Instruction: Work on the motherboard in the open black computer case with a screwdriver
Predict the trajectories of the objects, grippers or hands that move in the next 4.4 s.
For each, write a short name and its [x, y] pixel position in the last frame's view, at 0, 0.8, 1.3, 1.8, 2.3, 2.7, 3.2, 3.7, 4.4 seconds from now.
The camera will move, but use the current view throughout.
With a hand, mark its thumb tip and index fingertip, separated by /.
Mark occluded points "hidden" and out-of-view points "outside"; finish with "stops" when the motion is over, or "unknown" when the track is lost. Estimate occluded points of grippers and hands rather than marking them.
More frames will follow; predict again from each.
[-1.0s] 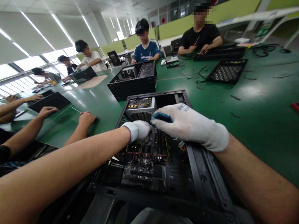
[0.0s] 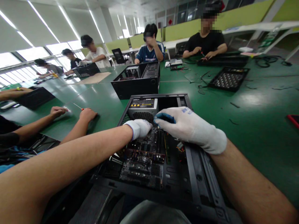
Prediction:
black computer case with dark motherboard: [156, 152] [156, 152] [156, 152] [153, 148] [112, 133] [91, 125] [66, 115] stops
large black computer case with blue motherboard: [137, 80] [137, 80] [137, 80] [137, 80] [137, 80] [137, 80] [137, 83] [140, 84] [147, 104]
left hand: [146, 137]/[149, 131] [147, 137]/[150, 132] [146, 143]/[151, 134] [154, 137]/[152, 130] [58, 118]/[68, 121] [117, 151]/[122, 148] [124, 145]/[126, 144] [124, 144]/[126, 143] [121, 145]/[123, 145]
right hand: [156, 121]/[158, 125] [156, 121]/[157, 124] [165, 118]/[164, 111] [189, 130]/[195, 116] unknown

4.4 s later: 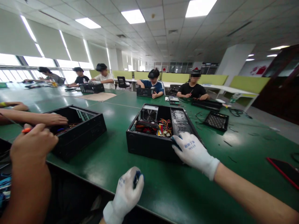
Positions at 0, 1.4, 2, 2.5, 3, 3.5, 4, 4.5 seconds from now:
large black computer case with blue motherboard: [161, 132] [183, 177] [179, 179] stops
black CPU cooler fan: hidden [169, 152] [164, 154] [175, 138] stops
left hand: [141, 175]/[141, 175] [174, 217]/[172, 216] [177, 213]/[174, 212] [177, 212]/[175, 209] [176, 210]/[176, 206] [178, 165]/[175, 161] [167, 161]/[166, 152] [165, 163]/[166, 157]

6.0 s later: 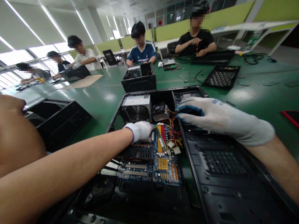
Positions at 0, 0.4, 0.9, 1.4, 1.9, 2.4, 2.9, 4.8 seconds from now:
large black computer case with blue motherboard: [166, 152] [166, 152] [166, 152] [166, 152] [166, 152] [167, 151] hidden [54, 122]
black computer case with green motherboard: [139, 78] [139, 78] [139, 78] [139, 78] [139, 78] [139, 78] [139, 78] [138, 84]
left hand: [150, 142]/[152, 133] [150, 142]/[151, 133] [149, 140]/[150, 132] [149, 142]/[152, 132] [152, 140]/[152, 129] [157, 126]/[154, 124] [110, 182]/[120, 174] [125, 155]/[126, 158]
right hand: [181, 118]/[176, 114] [181, 118]/[176, 113] [181, 118]/[176, 114] [181, 118]/[176, 114] [181, 117]/[176, 111] [219, 127]/[216, 109] unknown

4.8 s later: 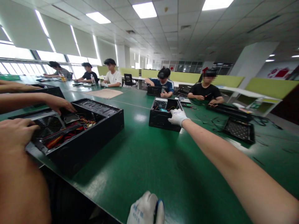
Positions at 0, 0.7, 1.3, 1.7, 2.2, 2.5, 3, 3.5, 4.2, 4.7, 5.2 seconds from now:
black computer case with green motherboard: [166, 114] [192, 162] outside outside stops
CPU cooler with turquoise fan: hidden [190, 155] [190, 155] [202, 188] [192, 181] [207, 182] [219, 157] [211, 156] [207, 158] [207, 159] [210, 161]
left hand: [157, 200]/[156, 203] [160, 208]/[158, 215] outside outside outside outside outside outside outside outside outside
right hand: [168, 119]/[172, 113] [206, 197]/[210, 187] outside [215, 220]/[217, 205] [208, 202]/[205, 203] [220, 199]/[224, 198] [226, 164]/[229, 164] [216, 160]/[211, 154] [205, 161]/[210, 151] [209, 169]/[207, 151] [211, 168]/[219, 163]

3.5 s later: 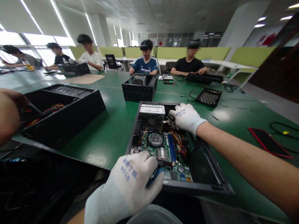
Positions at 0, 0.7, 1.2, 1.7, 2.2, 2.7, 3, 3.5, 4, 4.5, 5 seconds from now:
left hand: [159, 170]/[152, 174] [159, 171]/[153, 175] [160, 170]/[153, 175] [158, 170]/[152, 175] [165, 151]/[164, 149] [159, 142]/[161, 136] [155, 142]/[159, 135] [156, 140]/[158, 136] [158, 141]/[159, 136] stops
right hand: [174, 118]/[173, 115] [167, 121]/[173, 113] [170, 125]/[171, 114] [171, 124]/[178, 120] [173, 120]/[177, 117] [172, 122]/[175, 118] stops

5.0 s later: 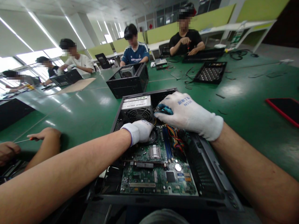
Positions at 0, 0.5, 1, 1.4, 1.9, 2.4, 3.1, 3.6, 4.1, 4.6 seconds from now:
black computer case with green motherboard: [156, 153] [156, 153] [156, 153] [153, 159] [133, 148] [80, 139] [34, 125] stops
black computer case with dark blue fan: [128, 80] [128, 80] [128, 80] [128, 80] [128, 80] [128, 80] [128, 83] [130, 85] [136, 106] [144, 136]
CPU cooler with turquoise fan: [163, 110] [163, 111] [165, 110] [2, 116] stops
left hand: [151, 139]/[153, 129] [150, 141]/[152, 129] [149, 144]/[152, 130] [161, 133]/[157, 122] [110, 158]/[109, 161] [67, 138]/[77, 137] [119, 155]/[119, 157] [118, 155]/[119, 157] [117, 154]/[117, 156] [102, 169]/[97, 176]
right hand: [156, 115]/[161, 110] [157, 114]/[161, 109] [157, 112]/[160, 108] [182, 115]/[180, 102] [166, 124]/[162, 107] [96, 114]/[102, 108] [128, 90]/[130, 80] [128, 86]/[130, 82] [130, 112]/[142, 108] [154, 181]/[163, 170]

